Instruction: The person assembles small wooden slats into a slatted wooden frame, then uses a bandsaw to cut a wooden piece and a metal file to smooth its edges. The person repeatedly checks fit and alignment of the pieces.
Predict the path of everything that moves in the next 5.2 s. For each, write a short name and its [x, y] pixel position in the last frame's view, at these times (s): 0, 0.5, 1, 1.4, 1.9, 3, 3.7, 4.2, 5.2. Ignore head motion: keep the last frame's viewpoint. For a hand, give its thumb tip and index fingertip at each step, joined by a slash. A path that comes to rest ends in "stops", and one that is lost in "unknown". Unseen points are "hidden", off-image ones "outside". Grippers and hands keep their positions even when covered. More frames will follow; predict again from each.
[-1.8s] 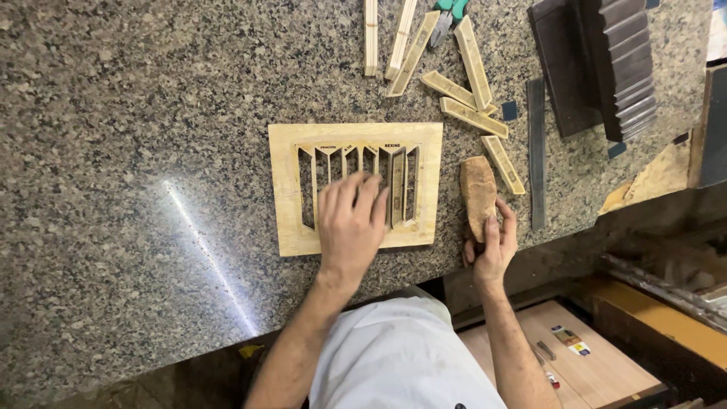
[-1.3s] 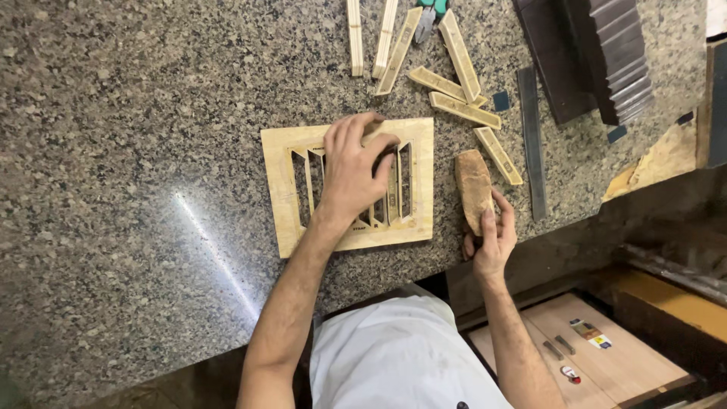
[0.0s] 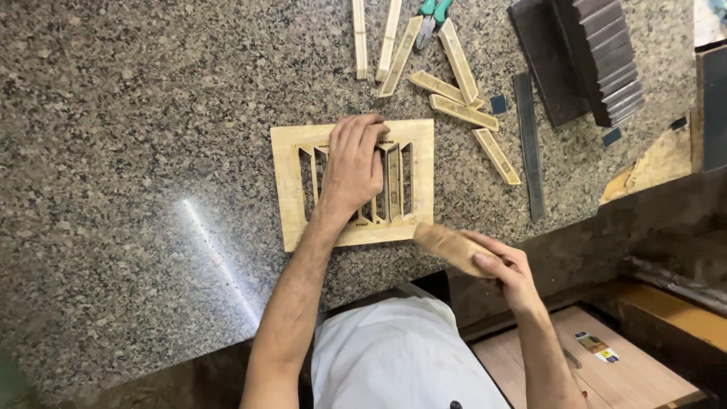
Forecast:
worn wooden mallet block: [454, 250] [436, 229] [481, 208] [480, 209] [479, 207] [486, 209] [491, 207] [489, 208] [523, 225]
left hand: [372, 153]/[380, 131] [372, 152]/[380, 141] [372, 154]/[381, 143] [370, 155]/[379, 147] [371, 153]/[377, 144] [392, 191]/[405, 189] [354, 216]/[365, 201] [373, 234]/[379, 217] [420, 235]/[416, 217]
right hand: [477, 255]/[463, 232] [466, 231]/[450, 219] [493, 227]/[494, 202] [489, 227]/[493, 205] [488, 226]/[492, 204] [486, 223]/[490, 202] [488, 219]/[492, 198] [487, 219]/[490, 197] [526, 232]/[518, 208]

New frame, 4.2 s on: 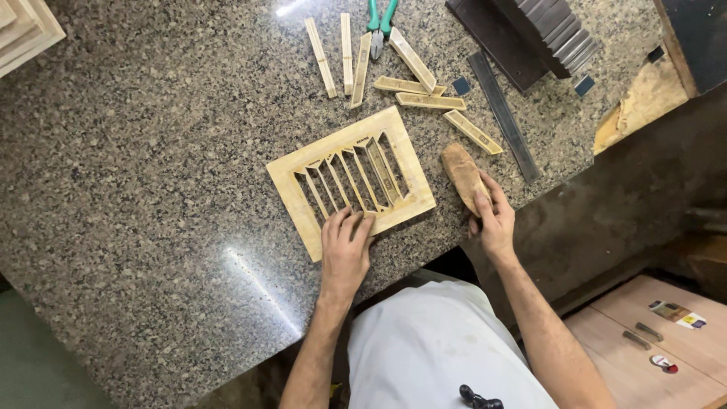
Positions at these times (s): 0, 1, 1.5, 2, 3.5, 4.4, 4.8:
worn wooden mallet block: [465, 178] [500, 186] [603, 100] [586, 68] [596, 64] stops
left hand: [371, 233]/[370, 215] [412, 222]/[404, 207] [382, 180]/[392, 153] [389, 171]/[395, 161] [433, 217]/[408, 194] [348, 172]/[341, 153] [351, 173]/[342, 151]
right hand: [477, 194]/[478, 174] [522, 198]/[510, 178] [620, 113]/[612, 100] [589, 80]/[607, 65] [473, 178]/[486, 146] stops

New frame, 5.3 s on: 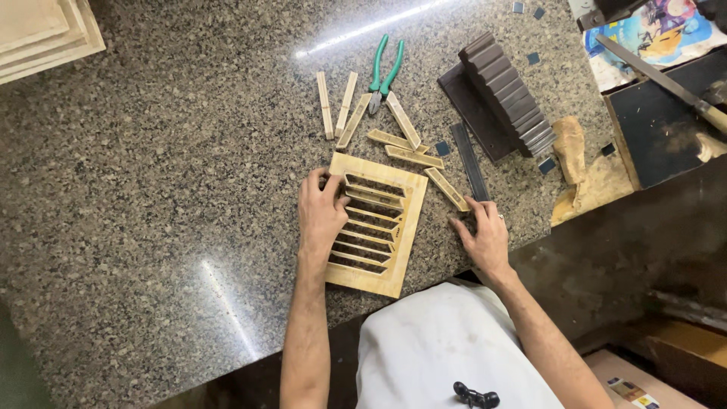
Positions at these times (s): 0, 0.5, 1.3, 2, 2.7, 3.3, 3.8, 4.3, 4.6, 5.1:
small angled wooden slat: [325, 106] [325, 106] [325, 106] [325, 106] [325, 106] [305, 118] [304, 119] [307, 116] [305, 116] [300, 120]
left hand: [345, 200]/[340, 178] [343, 199]/[339, 183] [413, 241]/[399, 226] [384, 276]/[374, 246] [331, 179]/[320, 167] [297, 141]/[294, 136] [311, 141]/[289, 134] [325, 124]/[315, 123] stops
right hand: [454, 221]/[466, 199] [461, 209]/[466, 191] [550, 143]/[559, 114] [487, 233]/[477, 207] [478, 205]/[474, 187] stops

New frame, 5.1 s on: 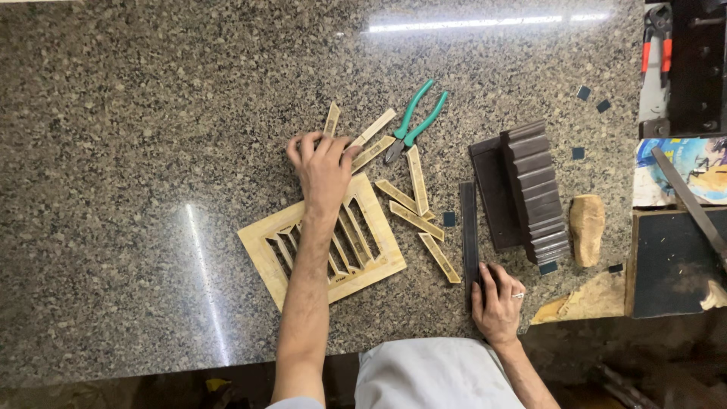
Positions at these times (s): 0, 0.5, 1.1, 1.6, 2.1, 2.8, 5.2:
small angled wooden slat: [329, 132] [314, 121] [326, 117] stops
small angled wooden slat: [403, 199] [403, 199] [403, 199] [403, 199] [403, 197] [510, 234] [681, 270]
left hand: [358, 150]/[346, 141] [338, 130]/[330, 125] [365, 180]/[357, 169] [392, 207]/[393, 194] [372, 191]/[388, 175] [481, 255]/[494, 245] [692, 276]/[686, 265]
right hand: [477, 284]/[484, 265] [477, 284]/[484, 265] [477, 281]/[484, 263] [475, 281]/[484, 262] [476, 287]/[486, 271] [694, 285]/[712, 275] unknown

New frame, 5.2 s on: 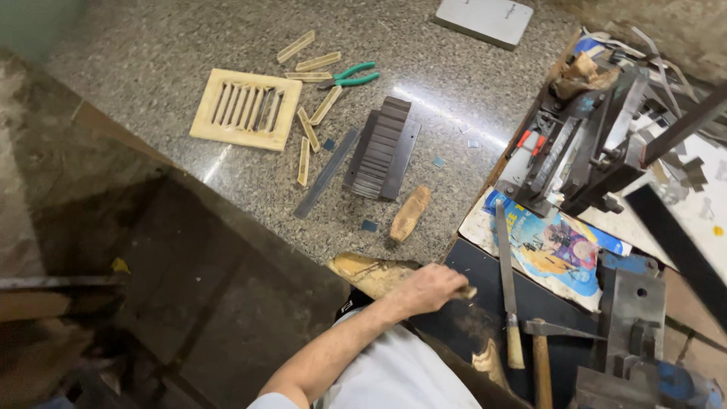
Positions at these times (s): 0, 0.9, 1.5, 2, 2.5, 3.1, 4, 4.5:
small angled wooden slat: [461, 292] [358, 163] [368, 162] [410, 203] [453, 216] stops
long dark steel strip: hidden [453, 256] [425, 265] [451, 277] [458, 269] [477, 266] [493, 260] [496, 261]
left hand: [462, 295]/[463, 281] [363, 158]/[378, 129] [373, 159]/[392, 139] [422, 194]/[437, 169] [462, 195]/[469, 166] [461, 191]/[457, 170] [457, 191]/[443, 174] [455, 191]/[439, 175]

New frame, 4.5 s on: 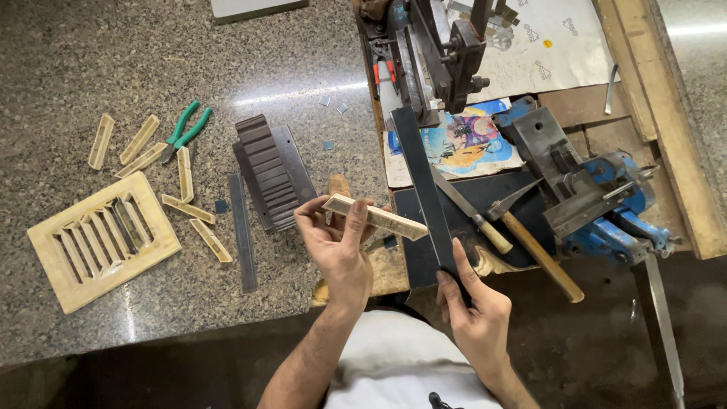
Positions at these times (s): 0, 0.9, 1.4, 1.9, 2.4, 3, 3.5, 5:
small angled wooden slat: [376, 217] [367, 218] [316, 246] [301, 239] [301, 239] [301, 239] [301, 239] [308, 253]
long dark steel strip: [435, 222] [410, 225] [466, 248] [504, 271] [506, 250] [508, 90] [484, 28] hidden
left hand: [357, 208]/[331, 202] [358, 203]/[331, 197] [327, 242]/[325, 235] [476, 271]/[484, 240] [471, 245]/[473, 223] [399, 106]/[398, 93] [407, 51]/[403, 41] [253, 269]/[244, 256]
right hand: [441, 280]/[454, 240] [422, 250]/[426, 226] [499, 269]/[482, 252] [527, 282]/[506, 271] [554, 262]/[536, 257] [508, 97]/[512, 94] [526, 22]/[535, 3] [327, 248]/[312, 234]

